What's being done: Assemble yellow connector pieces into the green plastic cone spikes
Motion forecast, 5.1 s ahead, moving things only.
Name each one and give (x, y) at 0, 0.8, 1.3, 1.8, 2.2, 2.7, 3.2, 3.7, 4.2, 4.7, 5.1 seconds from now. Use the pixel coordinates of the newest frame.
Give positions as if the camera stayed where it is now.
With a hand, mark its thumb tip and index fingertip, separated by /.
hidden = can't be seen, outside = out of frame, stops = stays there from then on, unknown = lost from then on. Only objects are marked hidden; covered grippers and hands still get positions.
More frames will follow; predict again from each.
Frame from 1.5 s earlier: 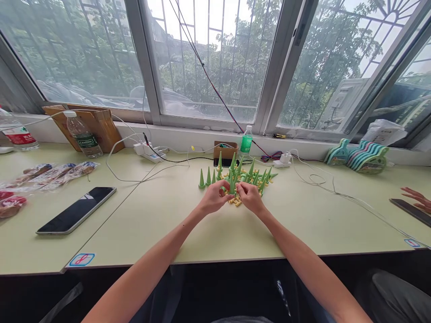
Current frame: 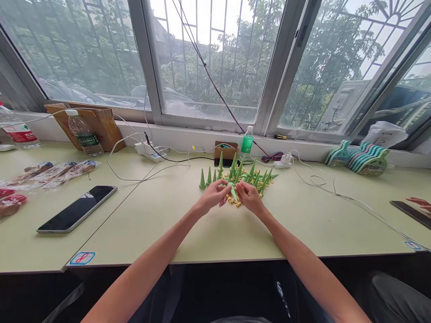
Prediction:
green plastic cone spike: (234, 192) (234, 183) (231, 183) (234, 186) (236, 184) (237, 186) (233, 188) (235, 199) (234, 183) (231, 185) (232, 187)
left hand: (235, 186)/(230, 189) (234, 185)/(229, 181) (231, 178)/(233, 195) (235, 186)/(234, 195) (238, 193)/(238, 190) (233, 193)/(238, 187) (233, 183)/(232, 190) (236, 191)/(233, 188) (235, 189)/(232, 180) (229, 178)/(230, 196) (232, 182)/(233, 194)

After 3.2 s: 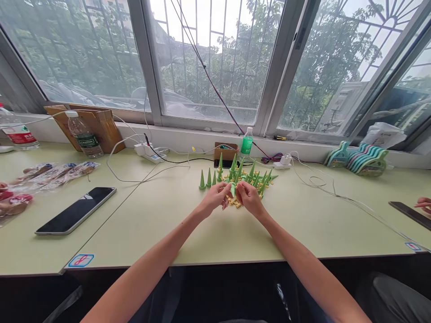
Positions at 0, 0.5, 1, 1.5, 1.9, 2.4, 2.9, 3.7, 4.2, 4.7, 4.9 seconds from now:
green plastic cone spike: (233, 189) (235, 201) (234, 184) (231, 186) (232, 188) (235, 186) (236, 185) (233, 195) (233, 196) (235, 188) (234, 197)
left hand: (233, 184)/(232, 191) (236, 192)/(233, 189) (235, 190)/(232, 181) (229, 179)/(230, 197) (232, 183)/(233, 195) (236, 194)/(236, 192) (234, 192)/(237, 190) (234, 189)/(230, 198) (236, 190)/(228, 199) (237, 191)/(230, 200) (237, 191)/(232, 200)

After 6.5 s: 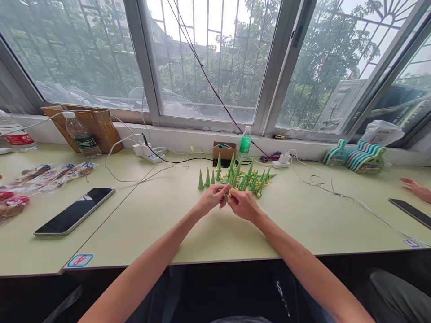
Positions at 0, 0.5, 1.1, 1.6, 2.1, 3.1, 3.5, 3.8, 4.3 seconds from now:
left hand: (231, 186)/(231, 197) (231, 184)/(228, 195) (229, 191)/(223, 193) (227, 195)/(225, 195) (227, 193)/(225, 194) stops
right hand: (229, 197)/(233, 203) (228, 196)/(235, 201) (234, 188)/(235, 194) (233, 193)/(232, 195) (233, 199)/(230, 196) stops

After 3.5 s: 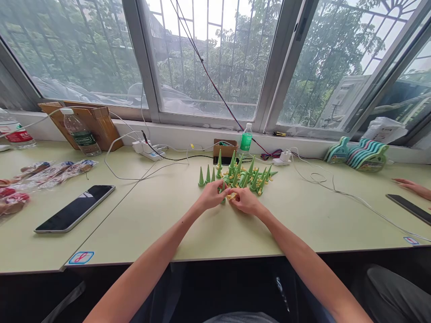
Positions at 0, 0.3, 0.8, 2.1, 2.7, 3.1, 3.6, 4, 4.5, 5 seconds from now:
small yellow connector piece: (232, 196) (232, 195) (231, 193) (229, 190) (228, 189) (229, 188) (230, 186) (229, 186) (227, 190) (229, 190)
left hand: (231, 189)/(226, 194) (231, 190)/(226, 194) (231, 191)/(226, 195) (228, 186)/(224, 192) (226, 185)/(223, 191) (230, 185)/(228, 191) (232, 185)/(230, 192) (233, 184)/(232, 189) (228, 181)/(226, 188) (230, 182)/(229, 188)
right hand: (232, 200)/(227, 197) (231, 200)/(229, 197) (231, 199)/(230, 197) (229, 190)/(237, 193) (230, 188)/(240, 197) (230, 188)/(239, 198) (230, 186)/(238, 200) (231, 185)/(238, 201) (229, 190)/(231, 193) (231, 186)/(236, 198)

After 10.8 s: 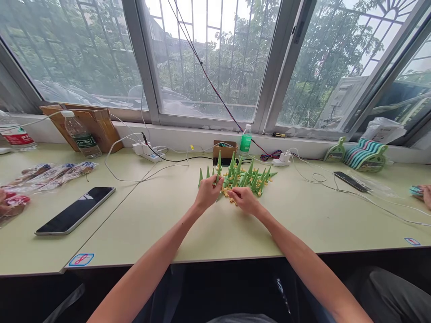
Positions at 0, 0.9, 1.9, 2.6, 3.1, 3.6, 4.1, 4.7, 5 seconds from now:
green plastic cone spike: (217, 182) (207, 181) hidden (214, 189) (209, 188) stops
left hand: (224, 179)/(222, 185) (214, 177)/(213, 185) (226, 189)/(227, 192) (226, 197)/(228, 197) (201, 169)/(203, 169) (207, 181)/(204, 171) (215, 183)/(211, 176) (218, 181)/(215, 178) (219, 182)/(215, 179)
right hand: (228, 192)/(233, 201) (228, 191)/(234, 201) (238, 184)/(236, 185) (237, 194)/(231, 188) stops

